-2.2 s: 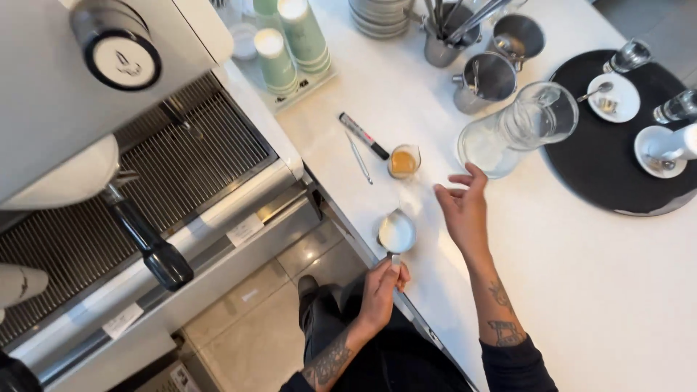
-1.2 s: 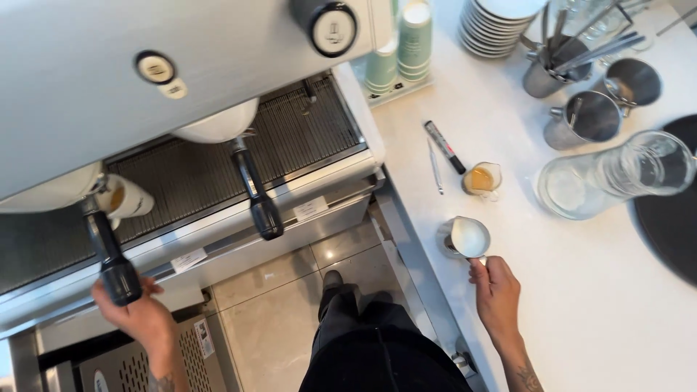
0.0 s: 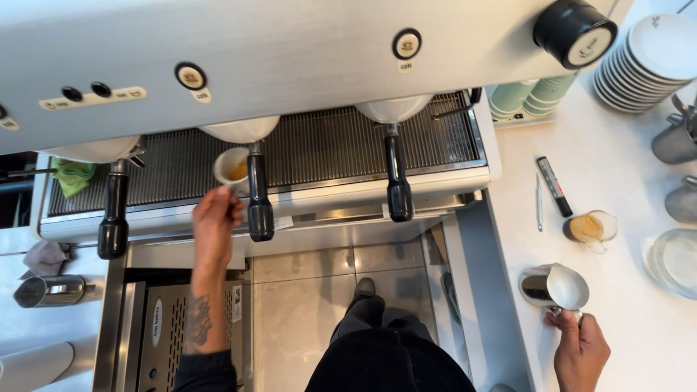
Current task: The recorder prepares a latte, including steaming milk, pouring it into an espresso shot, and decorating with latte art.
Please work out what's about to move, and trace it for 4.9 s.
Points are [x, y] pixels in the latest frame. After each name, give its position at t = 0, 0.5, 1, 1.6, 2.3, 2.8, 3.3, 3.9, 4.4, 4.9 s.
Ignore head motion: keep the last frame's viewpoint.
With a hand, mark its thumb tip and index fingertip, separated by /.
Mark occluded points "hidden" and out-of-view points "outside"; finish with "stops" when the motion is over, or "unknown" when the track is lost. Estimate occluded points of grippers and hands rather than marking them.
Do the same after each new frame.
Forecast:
steel milk pitcher: [555, 287] [546, 289] [552, 298] [545, 282] [545, 283] [541, 285] [538, 292] [586, 343] [599, 355] [606, 372]
white ceramic coffee cup: [233, 169] [232, 261] [322, 269] [439, 293] [464, 299] [476, 309] [479, 311] [508, 323] [527, 327] [519, 322]
left hand: [226, 192]/[236, 202] [210, 285]/[224, 294] [289, 289]/[301, 299] [399, 308]/[405, 324] [422, 316]/[424, 333] [433, 321]/[433, 340] [436, 323]/[436, 344] [481, 359]/[469, 355] [519, 378]/[503, 365] [523, 380]/[502, 365]
right hand: [565, 308]/[557, 325] [564, 314]/[555, 325] [570, 324]/[564, 338] [560, 306]/[553, 315] [554, 305]/[550, 319] [556, 309]/[550, 319] [551, 319]/[542, 324] [636, 373]/[642, 374] outside outside

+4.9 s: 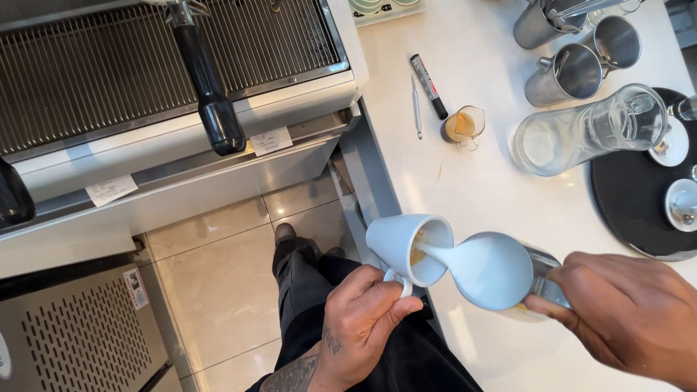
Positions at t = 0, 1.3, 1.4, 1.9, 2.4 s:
steel milk pitcher: [499, 273] [539, 270] [532, 276] [568, 292] [552, 288]
white ceramic coffee cup: [412, 248] [424, 249] [424, 248] [435, 251] [441, 254]
left hand: [421, 306]/[403, 295] [431, 308]/[414, 298] [430, 306]/[415, 296] [429, 307]/[423, 298] [433, 311]/[426, 301]
right hand: [545, 310]/[574, 298] [582, 316]/[590, 317] [583, 319]/[585, 313] [630, 337]/[623, 317] [611, 330]/[617, 312]

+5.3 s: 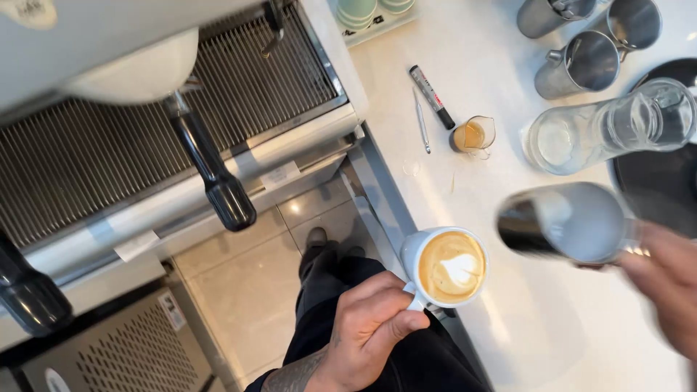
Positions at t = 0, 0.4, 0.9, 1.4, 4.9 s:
steel milk pitcher: [564, 223] [454, 209] stops
white ceramic coffee cup: [445, 265] [459, 270] [515, 302] [630, 326] outside
left hand: [427, 322]/[419, 312] [408, 315]/[402, 309] [445, 330]/[433, 325] [513, 339]/[494, 329] unknown
right hand: [614, 249]/[589, 256] [464, 235]/[451, 238] [493, 347]/[583, 236] [551, 354]/[655, 278] outside/[678, 227]

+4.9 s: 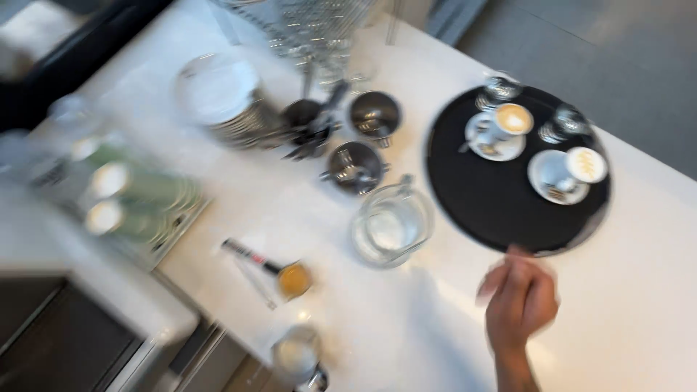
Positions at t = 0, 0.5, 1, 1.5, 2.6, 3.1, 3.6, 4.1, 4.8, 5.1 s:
right hand: [524, 262]/[511, 260] outside outside outside outside outside outside outside outside outside

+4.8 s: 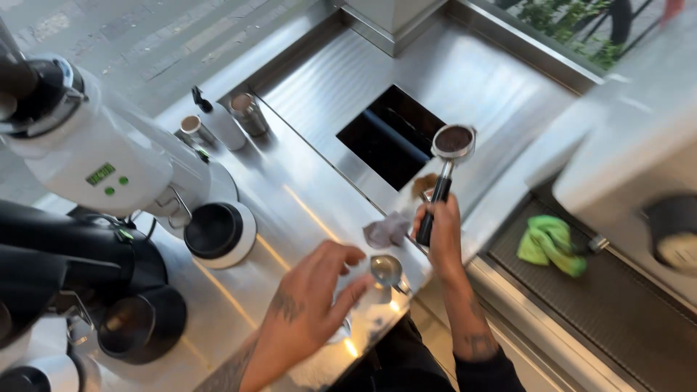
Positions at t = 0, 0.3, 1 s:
black-handled portafilter: [444, 180] [397, 115] [399, 116]
left hand: [370, 283]/[358, 257] [337, 194]/[330, 192] [376, 156]/[372, 158]
right hand: [429, 204]/[427, 198] [395, 139]/[412, 127] [397, 145]/[414, 133]

